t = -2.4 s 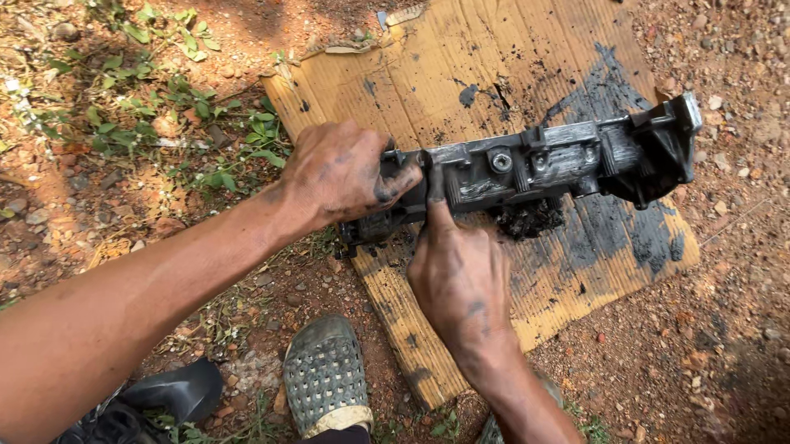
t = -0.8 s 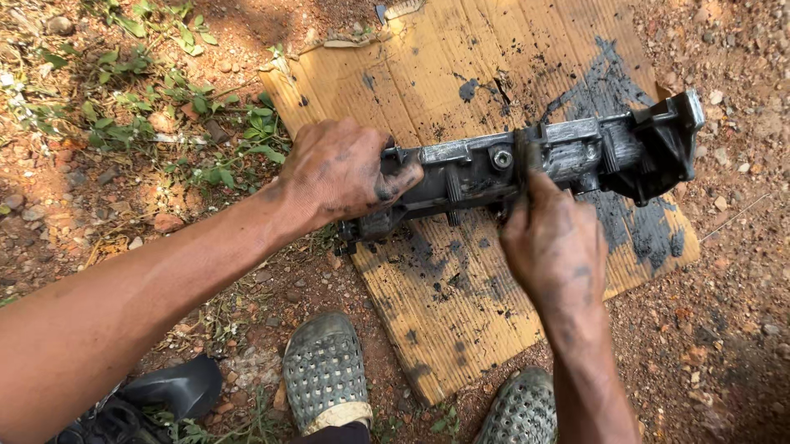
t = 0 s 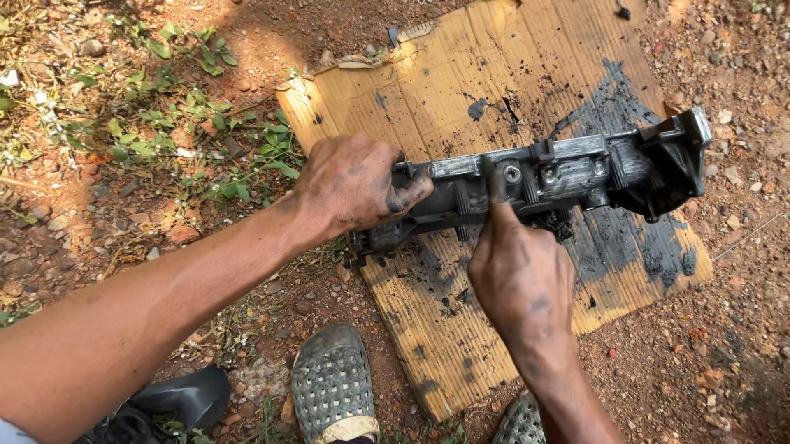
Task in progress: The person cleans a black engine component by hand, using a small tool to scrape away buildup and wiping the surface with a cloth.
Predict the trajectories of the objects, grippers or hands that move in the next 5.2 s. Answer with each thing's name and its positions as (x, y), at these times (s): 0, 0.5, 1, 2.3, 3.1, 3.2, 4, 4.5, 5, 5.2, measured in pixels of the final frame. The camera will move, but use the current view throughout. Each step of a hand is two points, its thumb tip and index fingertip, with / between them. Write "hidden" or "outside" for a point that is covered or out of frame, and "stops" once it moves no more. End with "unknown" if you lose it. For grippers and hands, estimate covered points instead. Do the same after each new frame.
thin metal scraper tool: hidden hidden (545, 166) hidden hidden (484, 174) (493, 182) hidden hidden hidden
left hand: (430, 193)/(368, 186) (436, 186)/(374, 182) (429, 188)/(371, 180) (427, 195)/(365, 181) (428, 175)/(363, 175) stops
right hand: (493, 217)/(502, 187) (502, 219)/(508, 177) (549, 203)/(558, 173) (474, 223)/(469, 165) (511, 224)/(504, 195) (494, 225)/(486, 204) (496, 221)/(496, 171) (511, 227)/(509, 180) (498, 238)/(500, 193) (502, 234)/(496, 212)

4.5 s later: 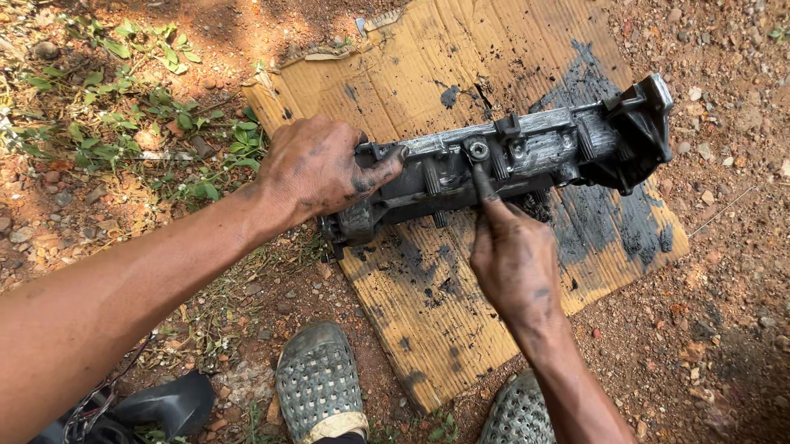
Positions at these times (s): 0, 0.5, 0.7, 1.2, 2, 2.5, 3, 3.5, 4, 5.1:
thin metal scraper tool: hidden hidden hidden (462, 189) (465, 191) (460, 192) (455, 194) (443, 197) (431, 200) (432, 213)
left hand: (403, 171)/(332, 176) (401, 171)/(334, 179) (403, 172)/(333, 176) (403, 166)/(340, 169) (402, 172)/(335, 172) (402, 184)/(336, 178) (400, 180)/(338, 178) (389, 148)/(339, 173) (395, 144)/(342, 170) (399, 153)/(347, 170)
right hand: (486, 215)/(481, 168) (475, 226)/(474, 181) (478, 223)/(472, 201) (466, 219)/(456, 190) (480, 227)/(474, 183) (476, 226)/(470, 199) (472, 227)/(459, 181) (431, 241)/(425, 192) (439, 231)/(432, 188) (437, 245)/(433, 200)

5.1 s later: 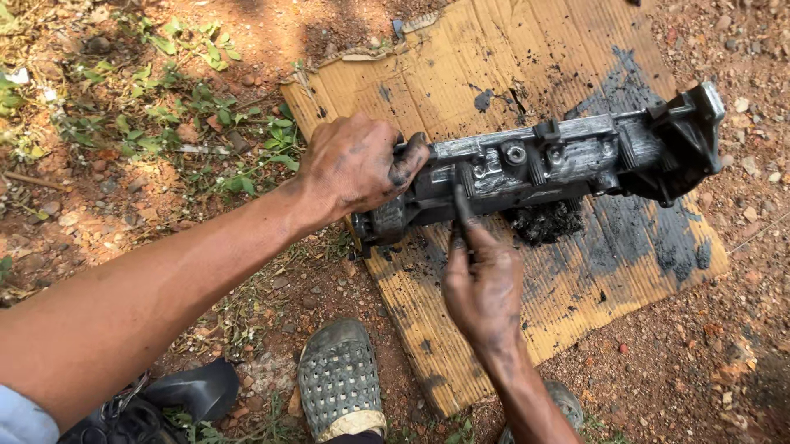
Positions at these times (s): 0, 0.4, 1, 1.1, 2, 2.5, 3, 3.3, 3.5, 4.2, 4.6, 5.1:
black metal engine component: (537, 171) (528, 172) (526, 161) (533, 166) (537, 164) (536, 146) (544, 149) (546, 149) (548, 148) (541, 153) (543, 144) (529, 149)
thin metal scraper tool: (458, 212) (458, 208) (428, 224) (461, 226) (471, 231) (442, 231) (444, 244) (460, 237) (474, 231) (467, 239) (443, 237) (445, 223)
left hand: (428, 150)/(376, 166) (414, 144)/(367, 152) (426, 145)/(372, 155) (422, 142)/(368, 153) (420, 137)/(374, 143) (413, 119)/(395, 125) (412, 130)/(392, 135) (421, 121)/(400, 126) (424, 113)/(396, 128) (417, 109)/(403, 120) (395, 96)/(410, 106) (402, 121)/(398, 125)
right hand: (461, 244)/(459, 198) (460, 242)/(453, 216) (430, 237)/(417, 231) (458, 234)/(455, 195) (462, 228)/(459, 194) (431, 226)/(430, 192) (436, 238)/(432, 210) (445, 223)/(440, 201) (459, 215)/(452, 207) (449, 225)/(444, 217) (427, 231)/(420, 227) (438, 230)/(434, 204)

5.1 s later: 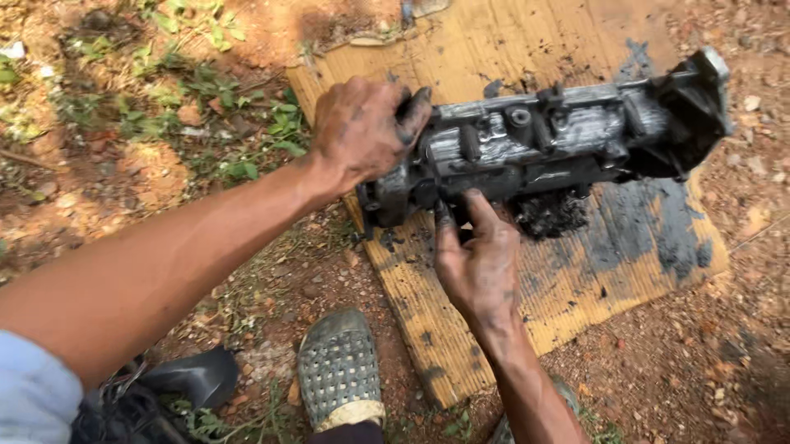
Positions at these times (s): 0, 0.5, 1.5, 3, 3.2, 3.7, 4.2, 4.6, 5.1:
black metal engine component: (543, 143) (565, 153) (542, 150) (529, 156) (548, 152) (545, 155) (542, 148) stops
thin metal scraper tool: (457, 215) (516, 220) (629, 98) (605, 154) (608, 171) (606, 198) (609, 56) (569, 24) (544, 24)
left hand: (418, 111)/(413, 116) (451, 122)/(416, 139) (461, 186)/(430, 122) (462, 146)/(428, 128) (464, 148)/(429, 127) (479, 190)/(425, 131) (465, 145)/(432, 103) (479, 155)/(435, 112) (463, 141)/(430, 123)
right hand: (449, 221)/(446, 195) (492, 200)/(486, 197) (520, 141)/(541, 144) (505, 153)/(522, 156) (515, 162)/(526, 156) (505, 165)/(517, 164) (518, 130)/(520, 112) (529, 109)/(497, 103) (511, 106)/(497, 102)

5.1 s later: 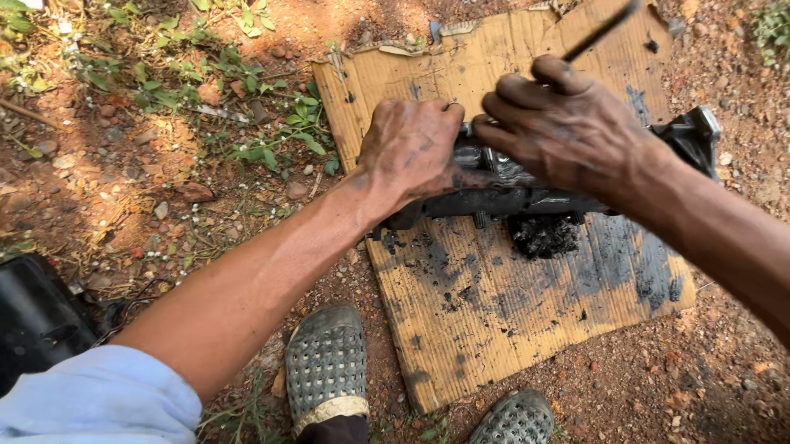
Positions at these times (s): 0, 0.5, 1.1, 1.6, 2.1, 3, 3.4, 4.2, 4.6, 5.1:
thin metal scraper tool: (570, 58) (573, 44) (540, 47) (561, 50) (566, 54) (558, 50) (608, 52) (534, 233) (514, 211) (489, 168)
left hand: (472, 155)/(440, 132) (450, 136)/(441, 133) (454, 129)/(441, 127) (455, 127)/(441, 130) (451, 128)/(438, 125) (455, 124)/(437, 136) (452, 124)/(438, 132) (454, 140)/(436, 133) (445, 152)/(439, 133) (463, 161)/(439, 130)
right hand: (526, 129)/(513, 123) (532, 146)/(497, 119) (505, 136)/(506, 121) (531, 135)/(516, 128) (550, 127)/(512, 118) (536, 125)/(509, 119) (575, 122)/(540, 116) (539, 169)/(525, 143) (519, 206)/(526, 161) (494, 191)/(497, 154)

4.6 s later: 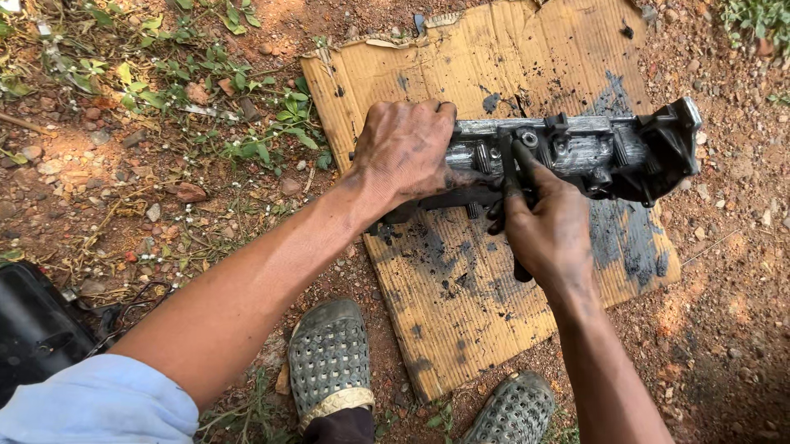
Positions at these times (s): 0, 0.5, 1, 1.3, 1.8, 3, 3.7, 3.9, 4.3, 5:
black metal engine component: (533, 163) (532, 161) (534, 158) (538, 159) (526, 156) (524, 156) (535, 146) (522, 152) (521, 141) (524, 153)
thin metal scraper tool: (512, 197) (486, 156) (480, 159) (459, 156) (448, 151) (512, 11) (659, 87) (650, 128) (581, 212) (505, 154)
left hand: (440, 142)/(433, 123) (458, 150)/(433, 120) (441, 133)/(428, 114) (437, 129)/(436, 114) (437, 126)/(443, 93) (437, 159)/(433, 108) (387, 133)/(405, 113) (416, 120)/(420, 109) (422, 118)/(422, 108) (425, 135)/(430, 104)
right hand: (517, 193)/(522, 147) (491, 179)/(493, 142) (476, 187)/(495, 142) (454, 186)/(459, 165) (456, 188)/(471, 131) (515, 99)/(488, 98) (525, 136)/(547, 122) (522, 143)/(543, 136) (506, 145)/(517, 161) (504, 167)/(506, 185)

